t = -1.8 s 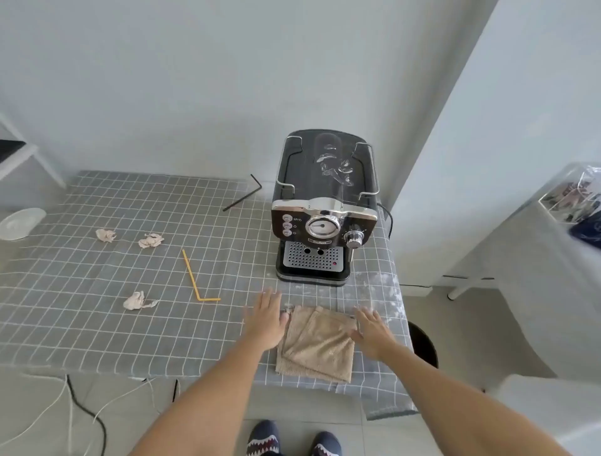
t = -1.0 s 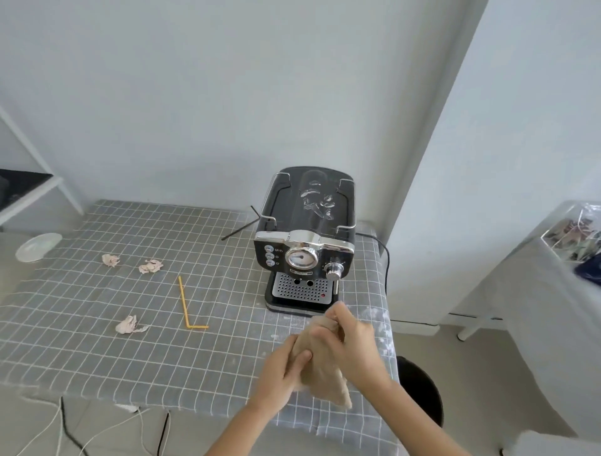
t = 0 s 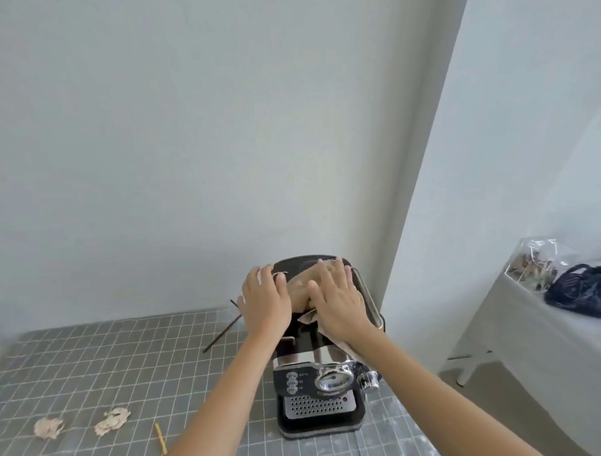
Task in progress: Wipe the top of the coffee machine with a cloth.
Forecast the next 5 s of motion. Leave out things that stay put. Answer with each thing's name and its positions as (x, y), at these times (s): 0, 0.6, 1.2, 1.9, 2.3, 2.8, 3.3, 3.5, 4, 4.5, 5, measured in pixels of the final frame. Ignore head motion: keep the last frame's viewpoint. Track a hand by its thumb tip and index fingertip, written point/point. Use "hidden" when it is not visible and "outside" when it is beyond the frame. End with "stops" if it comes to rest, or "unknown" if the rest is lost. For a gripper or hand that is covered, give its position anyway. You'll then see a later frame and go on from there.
beige cloth: (308, 290) (328, 317) (320, 287) (318, 270) (335, 295) (329, 289) (327, 278) (326, 276) (338, 316) (340, 303) (335, 291)
left hand: (277, 275)/(274, 269) (273, 288)/(270, 273) stops
right hand: (315, 282)/(320, 262) (307, 309)/(295, 298) (298, 282)/(304, 261) (305, 260)/(321, 261) (305, 288)/(321, 270) (301, 274)/(299, 262) (300, 270)/(318, 286) (310, 265)/(326, 275) (303, 334)/(331, 307) (306, 293)/(325, 268) (310, 288)/(323, 284)

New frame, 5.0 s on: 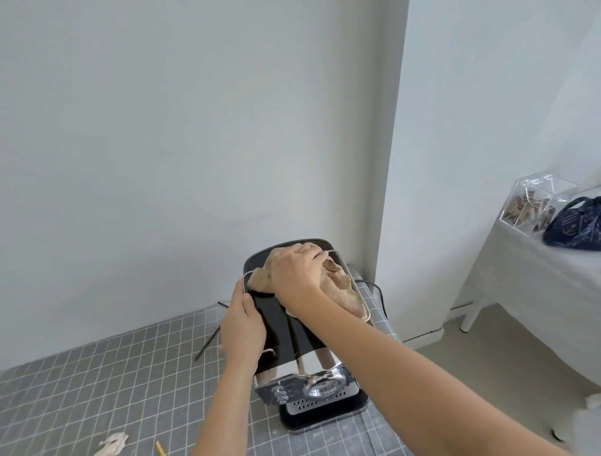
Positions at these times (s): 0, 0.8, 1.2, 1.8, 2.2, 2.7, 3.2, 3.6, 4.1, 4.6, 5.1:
beige cloth: (315, 280) (321, 307) (314, 284) (305, 275) (313, 280) (318, 298) (318, 312) (349, 354) (428, 430) (322, 304) (316, 300)
right hand: (287, 282)/(301, 274) (292, 296)/(324, 271) (272, 272)/(291, 242) (280, 265)/(299, 254) (281, 260)/(293, 242) (282, 298)/(284, 264) (273, 317)/(301, 288) (310, 368)/(303, 335) (425, 423)/(414, 397) (323, 299)/(321, 290) (317, 291)/(321, 298)

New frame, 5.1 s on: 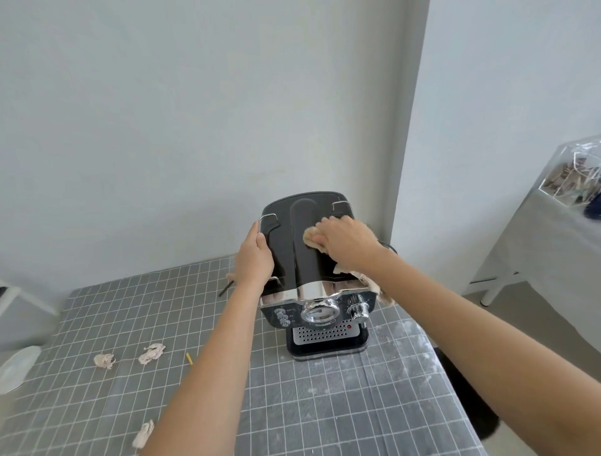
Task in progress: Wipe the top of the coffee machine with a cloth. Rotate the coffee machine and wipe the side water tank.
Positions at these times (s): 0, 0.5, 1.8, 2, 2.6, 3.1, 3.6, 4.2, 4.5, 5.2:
beige cloth: (317, 240) (354, 296) (421, 427) (421, 427) (421, 427) (421, 427) (411, 421) (396, 415) (397, 378) (388, 344)
black coffee machine: (315, 275) (315, 275) (317, 274) (313, 273) (310, 278) (317, 286) (327, 294) stops
left hand: (254, 232)/(257, 219) (255, 234)/(257, 220) (264, 246)/(261, 239) (263, 241)/(262, 242) (289, 206)/(295, 208) (303, 210)/(310, 214) (369, 280)/(388, 266) (368, 294)/(391, 274) (369, 292)/(392, 281) (370, 290)/(391, 281)
right hand: (323, 236)/(326, 243) (334, 249)/(344, 263) (358, 226)/(359, 241) (359, 232)/(359, 247) (310, 282)/(302, 287) (301, 304)/(296, 299) (404, 432)/(410, 388) (354, 406)/(366, 394) (402, 380)/(416, 366) (380, 336)/(397, 328)

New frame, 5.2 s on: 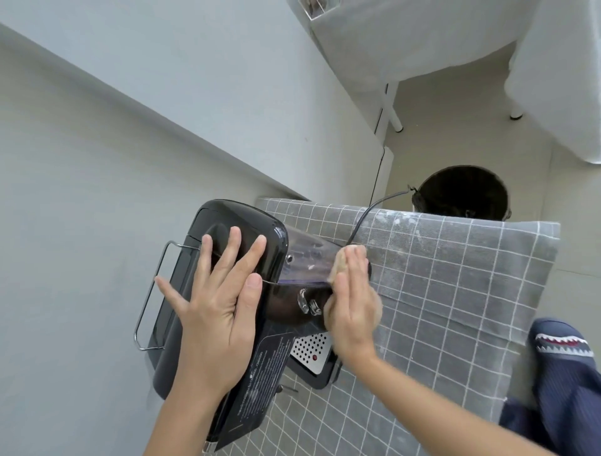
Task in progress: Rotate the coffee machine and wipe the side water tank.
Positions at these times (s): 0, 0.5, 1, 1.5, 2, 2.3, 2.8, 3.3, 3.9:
beige cloth: (344, 277) (329, 264) (315, 302) (315, 316) (370, 302) (365, 324) (398, 321) (267, 325) (285, 338)
left hand: (254, 273)/(265, 236) (252, 273)/(265, 234) (247, 273)/(265, 234) (238, 276)/(265, 237) (235, 270)/(263, 232) (238, 269)/(262, 231) (231, 275)/(263, 238) (210, 277)/(260, 237) (205, 283)/(254, 232)
right hand: (342, 270)/(347, 244) (319, 279)/(325, 247) (306, 307)/(316, 272) (278, 311)/(287, 267) (351, 258)/(353, 240) (382, 292)/(365, 286) (391, 314)/(389, 303) (238, 346)/(260, 290) (234, 361)/(291, 293)

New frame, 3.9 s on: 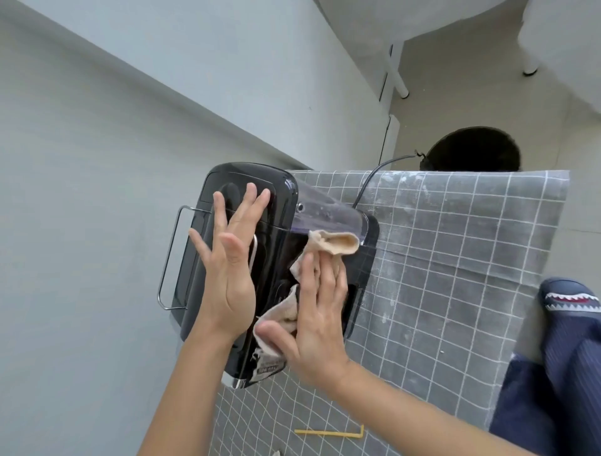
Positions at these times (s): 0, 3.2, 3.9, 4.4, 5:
beige cloth: (308, 277) (352, 227) (370, 265) (375, 271) (392, 262)
right hand: (257, 312)/(307, 249) (339, 182)/(327, 207) (369, 254)/(365, 239) (378, 254)/(369, 243) (380, 227)/(368, 228)

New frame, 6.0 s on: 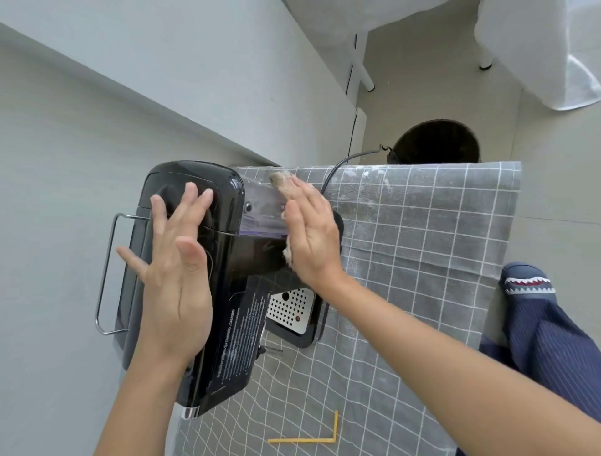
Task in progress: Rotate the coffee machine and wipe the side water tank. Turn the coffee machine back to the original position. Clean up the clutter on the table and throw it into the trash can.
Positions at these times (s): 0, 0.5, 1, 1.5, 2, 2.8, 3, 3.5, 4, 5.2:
beige cloth: (289, 221) (345, 302) (372, 339) stops
black coffee machine: (225, 280) (225, 280) (220, 282) (236, 269) (214, 262) (230, 252) (232, 250) (233, 226) stops
yellow bent straw: (310, 440) (310, 440) (310, 440) (310, 440) (310, 440) (310, 440) (310, 440) (310, 440) (310, 440) (220, 364)
crumpled tissue: hidden hidden hidden hidden hidden hidden hidden (262, 449) (262, 449) outside
left hand: (184, 235)/(214, 186) (182, 232)/(208, 187) (40, 264)/(82, 267) (101, 250)/(126, 254) (78, 305)/(99, 309) (107, 331)/(114, 331) (109, 330)/(119, 330) outside outside outside
right hand: (293, 200)/(279, 177) (338, 284)/(342, 286) (258, 329)/(259, 353) (176, 294)/(176, 328) (136, 196)/(139, 217) (141, 185)/(141, 193) (142, 185)/(147, 195) outside/(24, 342) outside/(244, 453) (209, 382)/(223, 374)

